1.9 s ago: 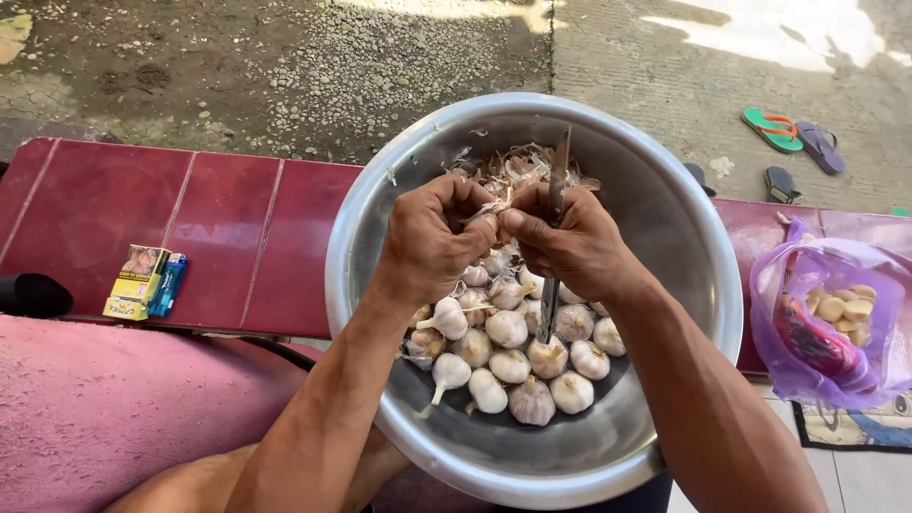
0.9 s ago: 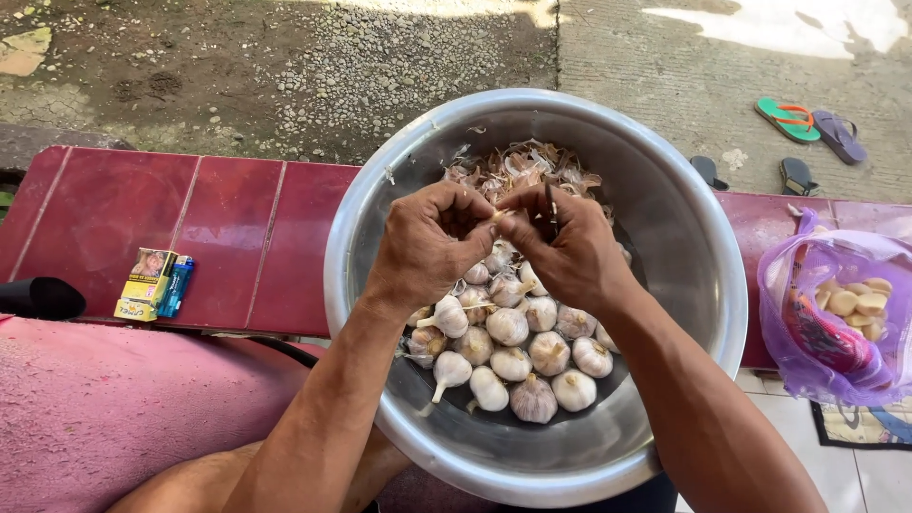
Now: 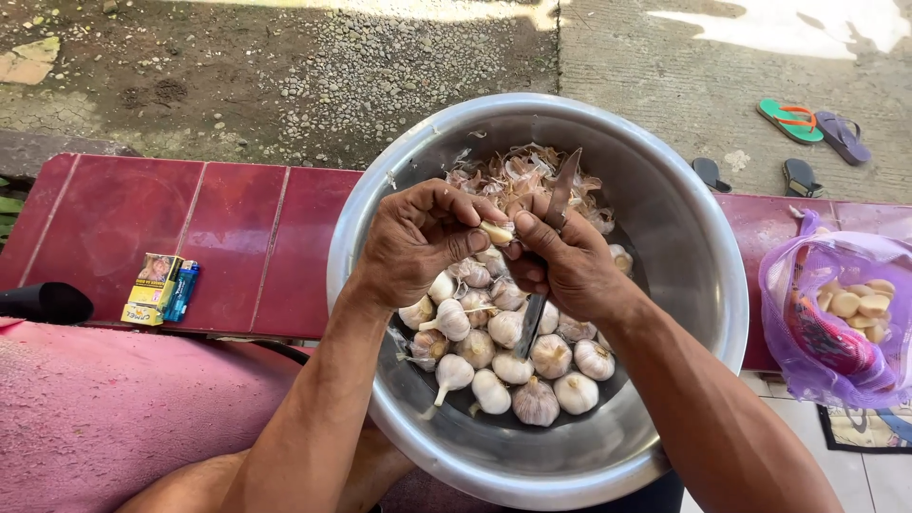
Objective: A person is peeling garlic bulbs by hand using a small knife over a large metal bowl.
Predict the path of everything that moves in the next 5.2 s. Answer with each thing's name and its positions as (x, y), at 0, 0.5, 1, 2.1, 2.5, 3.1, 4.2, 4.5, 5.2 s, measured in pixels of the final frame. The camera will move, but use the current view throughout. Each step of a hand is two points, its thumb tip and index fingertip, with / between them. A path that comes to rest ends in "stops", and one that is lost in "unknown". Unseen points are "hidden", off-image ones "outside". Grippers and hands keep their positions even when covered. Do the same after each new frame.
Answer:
small knife with dark handle: (549, 249) (553, 254) (558, 248) (545, 252) (553, 247) (563, 242) (513, 212) (566, 254) (565, 245)
garlic clove: (497, 232) (502, 216) (500, 208) (481, 239) (491, 222) (478, 201) hidden hidden hidden
left hand: (493, 239)/(478, 224) (507, 220)/(501, 207) (496, 208)/(494, 197) (478, 238)/(492, 216) (476, 219)/(480, 201) (479, 214)/(474, 187) outside/(893, 277) (626, 151)/(632, 138) (512, 228)/(504, 214)
right hand: (524, 218)/(511, 226) (527, 207)/(518, 215) (537, 202)/(521, 193) (518, 213)/(513, 232) (521, 203)/(519, 228) (539, 190)/(532, 208) (502, 235)/(516, 204) (533, 208)/(529, 221) (525, 206)/(541, 196)

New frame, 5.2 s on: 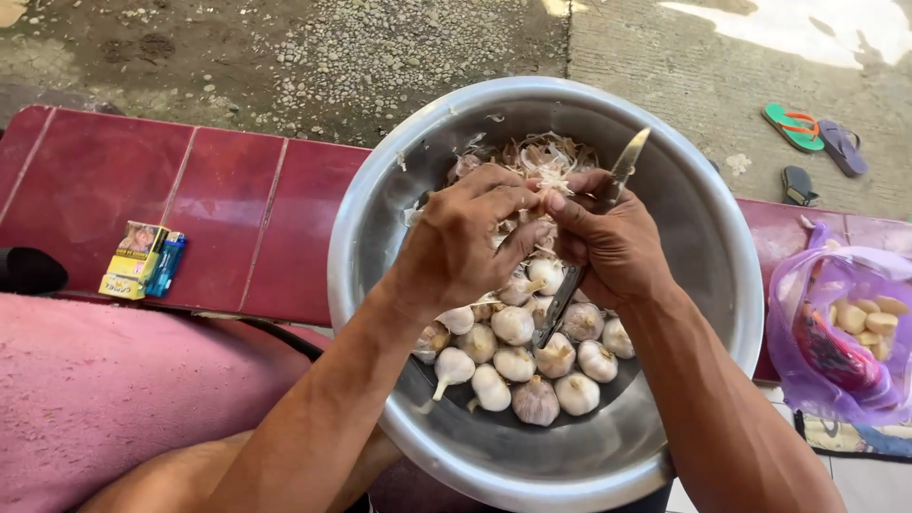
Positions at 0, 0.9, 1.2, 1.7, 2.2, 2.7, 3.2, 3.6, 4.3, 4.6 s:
small knife with dark handle: (590, 239) (579, 241) (587, 239) (580, 243) (579, 244) (581, 244) (569, 229) (573, 230) (595, 236) (587, 245)
garlic clove: (547, 191) (527, 211) (540, 197) (528, 208) (529, 208) (526, 226) (512, 215) (517, 210) (555, 183) (570, 175)
left hand: (541, 219)/(534, 203) (488, 174)/(501, 176) (530, 217)/(533, 209) (514, 208)/(514, 216) (537, 209)/(531, 178) (513, 198)/(518, 218) (514, 189)/(504, 210) (500, 183)/(505, 211) (482, 173)/(478, 169) (535, 218)/(518, 188)
right hand: (551, 196)/(569, 186) (530, 213)/(543, 202) (543, 202)/(554, 195) (535, 207)/(530, 186) (529, 222)/(533, 171) (532, 235)/(538, 172) (497, 230)/(525, 210) (512, 221)/(520, 194) (565, 186)/(560, 183) (592, 173)/(564, 179)

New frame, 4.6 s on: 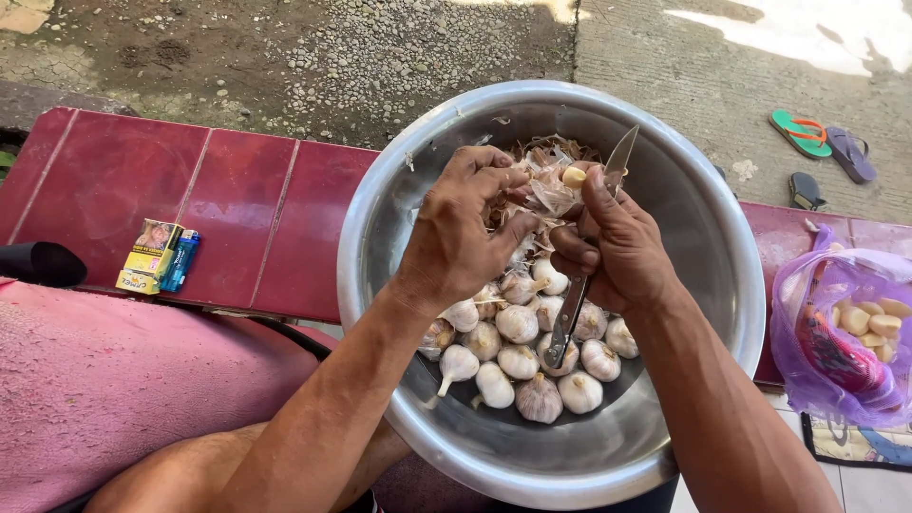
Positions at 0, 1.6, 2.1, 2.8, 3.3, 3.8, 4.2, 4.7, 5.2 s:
small knife with dark handle: (590, 245) (851, 274) outside outside (803, 423) (697, 341) (689, 316) outside outside
garlic clove: (573, 177) (790, 216) (910, 327) outside (723, 374) (631, 311) (628, 282) (860, 300) hidden
left hand: (539, 217)/(522, 188) (486, 205)/(507, 178) unknown
right hand: (595, 175)/(567, 181) (790, 219)/(796, 215) (893, 322)/(905, 319) outside (736, 387)/(735, 356) (646, 317)/(639, 293) (641, 286)/(628, 272) (874, 309)/(863, 305) outside/(910, 312)

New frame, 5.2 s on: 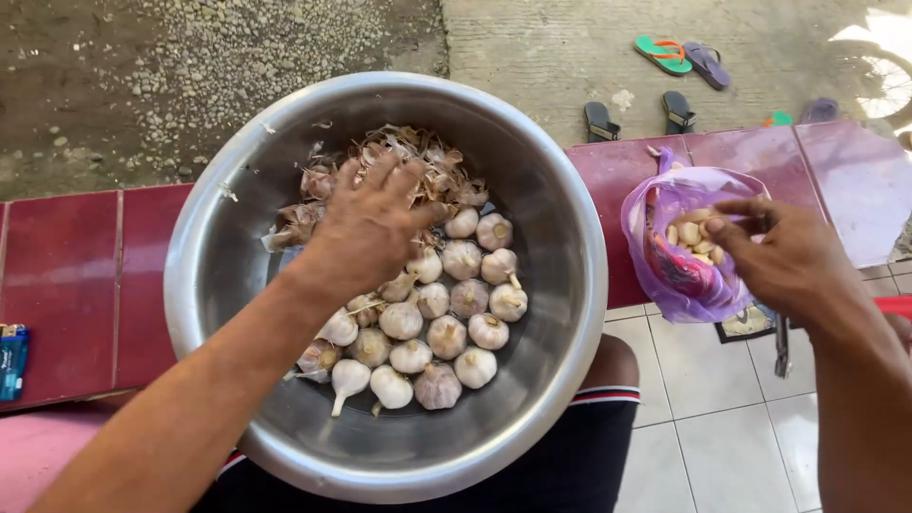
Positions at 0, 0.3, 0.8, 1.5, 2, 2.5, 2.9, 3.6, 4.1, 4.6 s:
small knife with dark handle: (778, 285) (759, 279) (761, 295) (515, 281) (450, 262) (486, 258) (493, 276) (477, 228) (441, 219) (429, 228)
partial garlic bulb with loose skin: hidden hidden hidden hidden hidden hidden hidden (340, 230) (362, 201) (368, 202)
left hand: (407, 242)/(436, 203) (342, 196)/(354, 202) (377, 105)/(364, 128) (366, 263)/(374, 253) (384, 224)/(367, 230) (336, 223)/(341, 224) (346, 275)/(344, 289) (330, 218)/(357, 210) (321, 164)/(349, 178) (363, 205)/(374, 197)
right hand: (708, 221)/(711, 220) (719, 221)/(685, 225) (733, 239)/(688, 237) (453, 226)/(442, 233) (379, 255)/(397, 218) (410, 221)/(428, 226) (436, 272)/(428, 257) (424, 218)/(422, 197) (371, 200)/(378, 192) (373, 207)/(375, 188)

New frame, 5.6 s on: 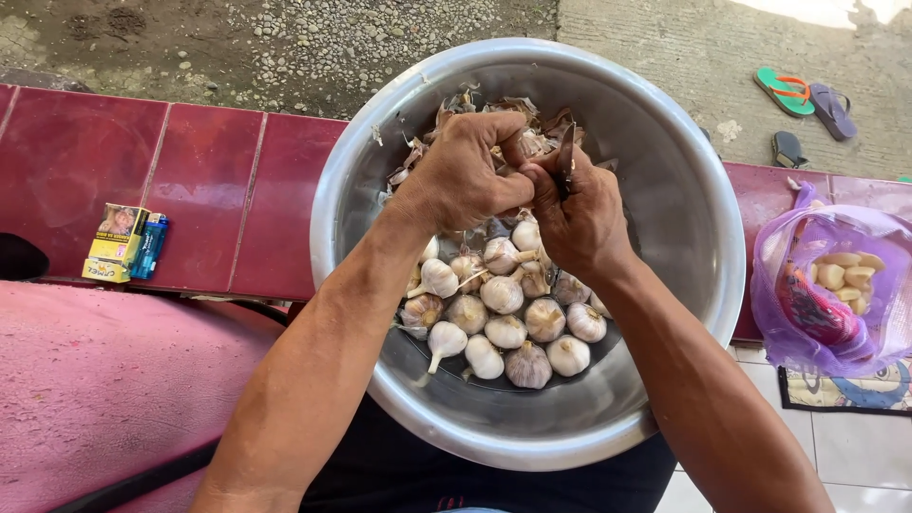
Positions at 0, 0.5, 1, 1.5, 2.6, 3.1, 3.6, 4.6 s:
small knife with dark handle: (563, 200) (576, 204) (593, 208) (569, 237) (561, 193) (558, 181) (568, 184) (573, 212)
garlic clove: hidden (527, 180) (561, 146) (502, 118) (519, 131) (532, 139) (542, 144) (541, 154)
left hand: (525, 173)/(522, 168) (523, 149)/(528, 143) (562, 160)/(546, 126) (501, 124)/(508, 111) (525, 139)/(534, 142) (535, 138)/(543, 158) (549, 146)/(555, 166) (546, 157)/(552, 152)
right hand: (529, 163)/(526, 172) (540, 160)/(531, 168) (583, 128)/(585, 155) (519, 204)/(524, 209) (560, 164)/(555, 117) (551, 173)/(540, 129) (561, 165)/(552, 149) (575, 152)/(568, 168)

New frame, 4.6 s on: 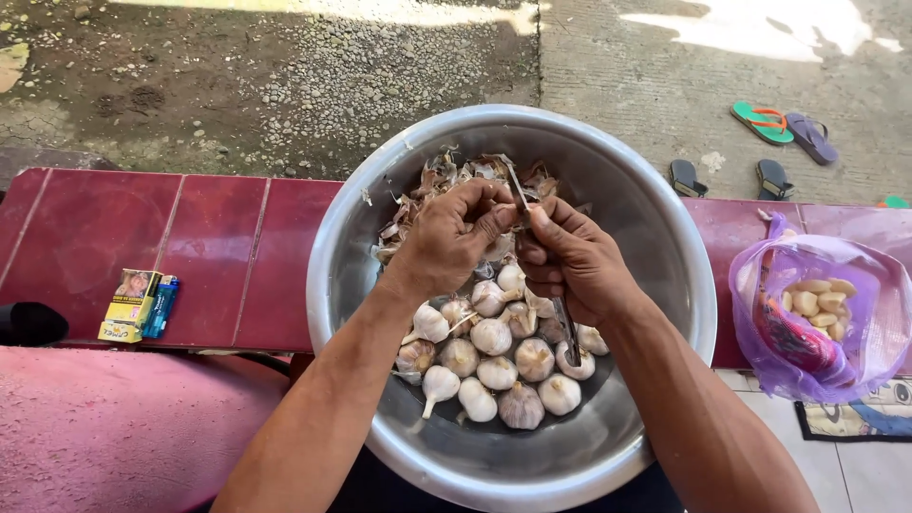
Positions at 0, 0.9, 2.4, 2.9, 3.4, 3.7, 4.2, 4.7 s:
small knife with dark handle: (544, 259) (558, 258) (562, 251) (563, 253) (569, 256) stops
garlic clove: (509, 211) (519, 218) (532, 213) (529, 217) (532, 215) (522, 221) (526, 217) (546, 230)
left hand: (513, 213)/(519, 208) (514, 223)/(532, 215) (512, 215)/(518, 227) (501, 206)/(509, 216) (517, 213)/(515, 219) (505, 200)/(514, 221) (507, 199)/(518, 216) (486, 208)/(494, 188)
right hand: (541, 207)/(536, 220) (557, 201)/(549, 214) (537, 211)/(541, 227) (533, 217)/(540, 219) (532, 234)/(525, 205) (526, 233)/(530, 211) (529, 223)/(531, 210) (550, 220)/(546, 215)

